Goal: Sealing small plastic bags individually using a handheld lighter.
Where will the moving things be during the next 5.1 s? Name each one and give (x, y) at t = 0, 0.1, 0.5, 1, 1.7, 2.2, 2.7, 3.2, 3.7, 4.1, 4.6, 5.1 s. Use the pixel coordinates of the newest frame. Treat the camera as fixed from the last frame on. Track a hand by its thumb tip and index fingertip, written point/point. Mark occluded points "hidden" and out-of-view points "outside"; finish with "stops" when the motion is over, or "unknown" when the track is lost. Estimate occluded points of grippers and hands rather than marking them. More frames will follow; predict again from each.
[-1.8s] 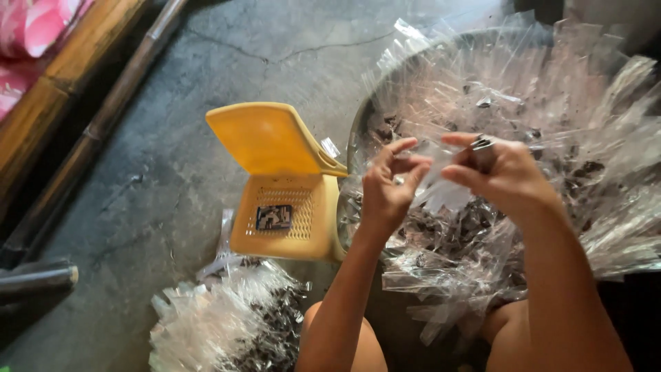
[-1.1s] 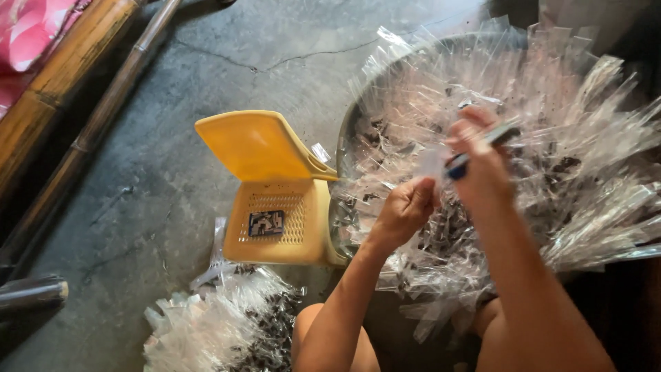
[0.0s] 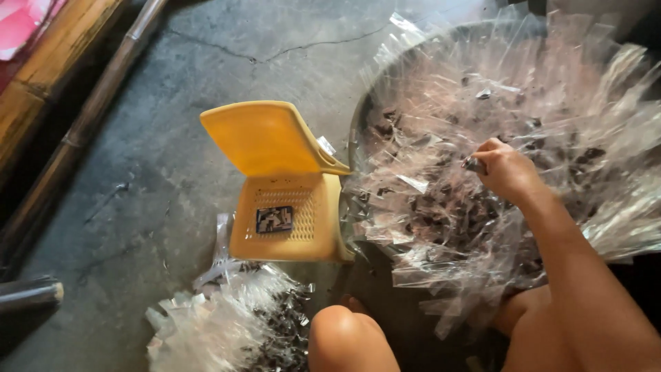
blue and silver stapler-like sealing tool: (475, 164) (460, 176) (450, 163) (443, 156) (496, 159) (588, 140) (568, 135) (504, 158) (515, 150) (603, 132) (568, 131) (496, 161)
bunch of clear plastic bags: hidden hidden hidden (373, 155) (452, 190) (507, 153) (503, 154) (456, 181) (467, 182) (514, 154) (501, 159) (446, 194)
right hand: (479, 172)/(473, 170) (470, 175)/(463, 174) (453, 170)/(450, 164) (431, 175)/(446, 171) (457, 161)/(455, 151) (539, 128)/(551, 118) (521, 130)/(528, 125) (466, 162)/(462, 141) (477, 159)/(476, 152) (555, 119)/(563, 110) (519, 130)/(527, 124) (456, 165)/(458, 158)

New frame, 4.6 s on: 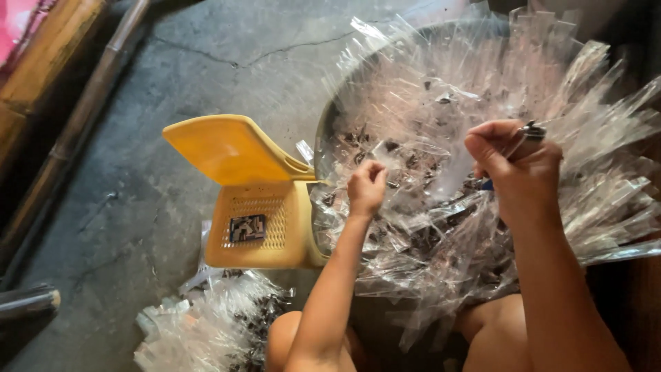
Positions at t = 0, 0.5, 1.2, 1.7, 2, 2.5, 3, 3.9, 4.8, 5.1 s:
blue and silver stapler-like sealing tool: (517, 148) (446, 177) (471, 170) (461, 175) (463, 173) (498, 163) (487, 167) (520, 158) (459, 160) (452, 163)
bunch of clear plastic bags: (452, 176) (397, 211) (421, 196) (414, 202) (402, 206) (427, 199) (417, 202) (442, 167) (411, 197) (411, 178)
left hand: (384, 171)/(384, 173) (401, 188)/(387, 168) (393, 216)/(412, 177) (406, 233)/(408, 185) (397, 202)/(404, 195) (393, 215)/(398, 209) (400, 229)/(407, 218) (371, 166)/(369, 162) (419, 200)/(423, 223) (407, 184)/(411, 214)
right hand: (470, 145)/(477, 139) (408, 181)/(410, 174) (438, 177)/(435, 176) (425, 191)/(422, 177) (424, 190)/(423, 180) (456, 175)/(458, 164) (448, 173)/(452, 169) (467, 151)/(479, 145) (413, 176)/(423, 172) (433, 137)/(440, 130)

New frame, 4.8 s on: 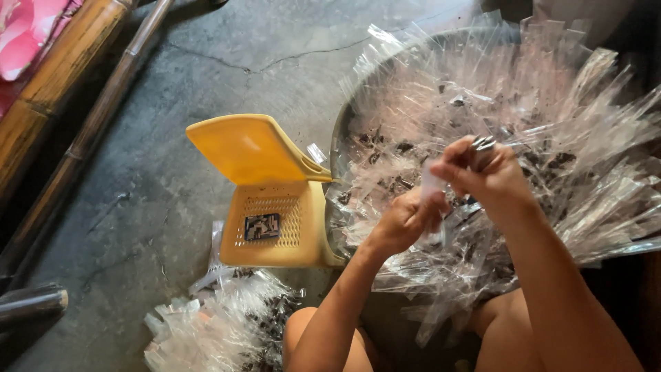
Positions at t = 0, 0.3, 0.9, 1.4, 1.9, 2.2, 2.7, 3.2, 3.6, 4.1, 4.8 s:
blue and silver stapler-like sealing tool: (479, 157) (470, 163) (469, 155) (437, 199) (456, 176) (530, 160) (573, 152) (505, 159) (469, 176) (481, 171) (496, 160)
bunch of clear plastic bags: (432, 193) (429, 176) (429, 210) hidden hidden hidden hidden hidden hidden hidden hidden
bunch of clear plastic bags: hidden hidden hidden hidden hidden (471, 179) (506, 165) (443, 171) (420, 194) (432, 184) (448, 188)
left hand: (440, 195)/(443, 218) (425, 183)/(428, 212) (411, 239)/(415, 249) (173, 364)/(158, 371) (299, 228)/(295, 215) (400, 156)/(396, 160) (482, 138)/(450, 145) (418, 138)/(419, 128) (423, 165)/(420, 163) (431, 191)/(434, 197) (446, 199)/(457, 195)
right hand: (434, 173)/(444, 169) (452, 138)/(458, 131) (467, 120)/(461, 161) (428, 210)/(439, 200) (442, 184)/(443, 181) (495, 155)/(497, 152) (534, 135)/(538, 135) (467, 159)/(470, 149) (436, 167)/(438, 164) (445, 171)/(445, 161) (461, 172)/(465, 165)

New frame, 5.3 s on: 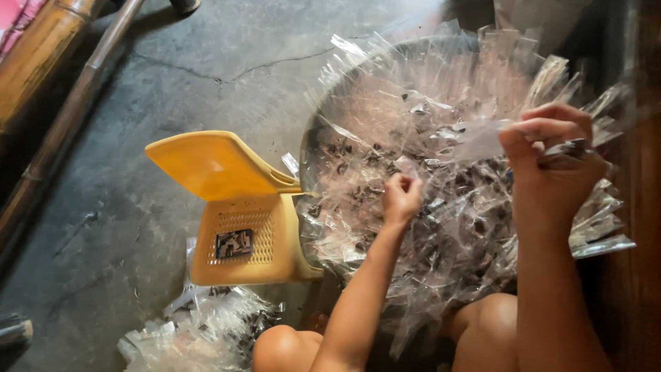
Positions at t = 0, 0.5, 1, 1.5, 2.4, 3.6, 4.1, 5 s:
blue and silver stapler-like sealing tool: (556, 154) (463, 175) (455, 173) (416, 190) (424, 169) (487, 156) (439, 179) (420, 186)
bunch of clear plastic bags: (475, 143) (415, 204) (408, 204) (382, 182) hidden hidden hidden hidden
bunch of clear plastic bags: hidden hidden hidden hidden hidden (376, 124) (380, 182) (371, 188)
left hand: (416, 183)/(415, 184) (407, 199)/(411, 196) (415, 217)/(427, 230) (388, 192)/(395, 213) (166, 335)/(153, 339) (400, 140)/(401, 137) (378, 181)/(375, 165) (346, 170)/(343, 156)
right hand: (502, 135)/(517, 134) (426, 192)/(427, 176) (414, 188)/(423, 180) (400, 162)/(391, 157) (416, 175)/(432, 169) (447, 149)/(452, 148) (415, 162)/(402, 152) (399, 175)/(384, 161)

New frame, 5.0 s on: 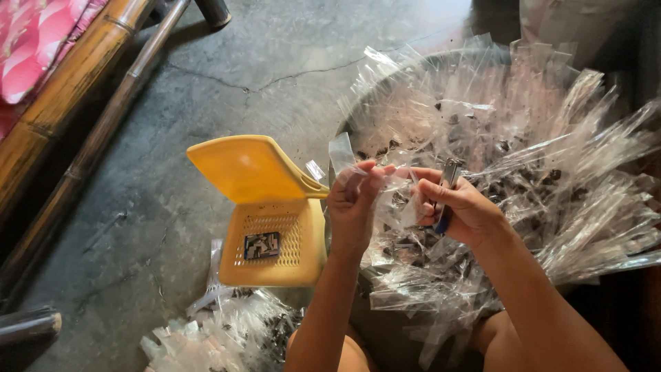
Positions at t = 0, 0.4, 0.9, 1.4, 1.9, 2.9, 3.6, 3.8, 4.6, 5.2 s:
blue and silver stapler-like sealing tool: (447, 193) (445, 193) (480, 175) (463, 190) (494, 176) (553, 177) (501, 187) (488, 193) (446, 193) (585, 164)
bunch of clear plastic bags: (398, 194) (396, 197) (434, 204) (426, 211) (447, 208) (481, 183) (464, 208) (447, 218) (418, 206) (214, 245)
left hand: (374, 177)/(371, 162) (369, 181)/(362, 169) (386, 178)/(404, 173) (419, 208)/(427, 201) (424, 227)/(434, 185) (398, 196)/(394, 193) (444, 199)/(447, 192) (433, 222)/(439, 201) (421, 214)/(419, 232) (232, 304)/(236, 302)
right hand: (426, 182)/(410, 169) (423, 182)/(408, 168) (441, 173)/(441, 166) (427, 203)/(424, 182) (462, 178)/(451, 148) (507, 171)/(517, 165) (466, 197)/(460, 169) (453, 207)/(451, 196) (447, 161)/(418, 180) (572, 142)/(572, 140)

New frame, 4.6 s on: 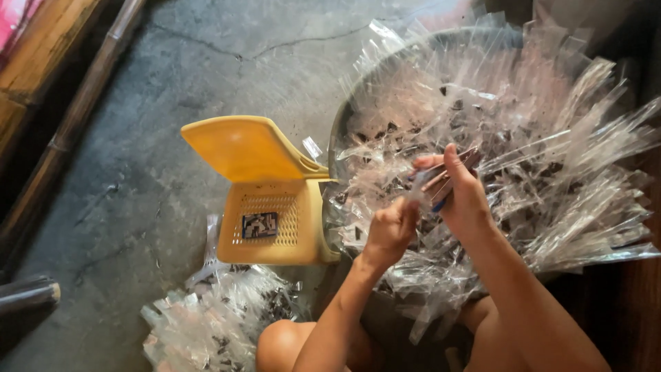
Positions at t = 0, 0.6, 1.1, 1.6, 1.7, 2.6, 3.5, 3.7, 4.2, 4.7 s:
blue and silver stapler-like sealing tool: (448, 180) (593, 150) (557, 151) (519, 125) (572, 116) (530, 138) (490, 152) (480, 155) (479, 162) (468, 158)
bunch of clear plastic bags: (418, 193) (206, 227) hidden hidden hidden hidden hidden hidden hidden hidden
bunch of clear plastic bags: hidden hidden hidden (494, 159) (519, 144) (459, 147) (433, 167) (435, 175) (437, 189) (431, 187)
left hand: (421, 202)/(418, 220) (228, 286)/(232, 283) unknown
right hand: (450, 146)/(419, 164) (582, 126)/(582, 123) (544, 151)/(555, 146) (495, 134)/(503, 128) (536, 112)/(538, 109) (494, 133)/(495, 106) (451, 159)/(452, 143) (449, 165)/(443, 141) (440, 179)/(439, 163) (427, 177)/(433, 168)

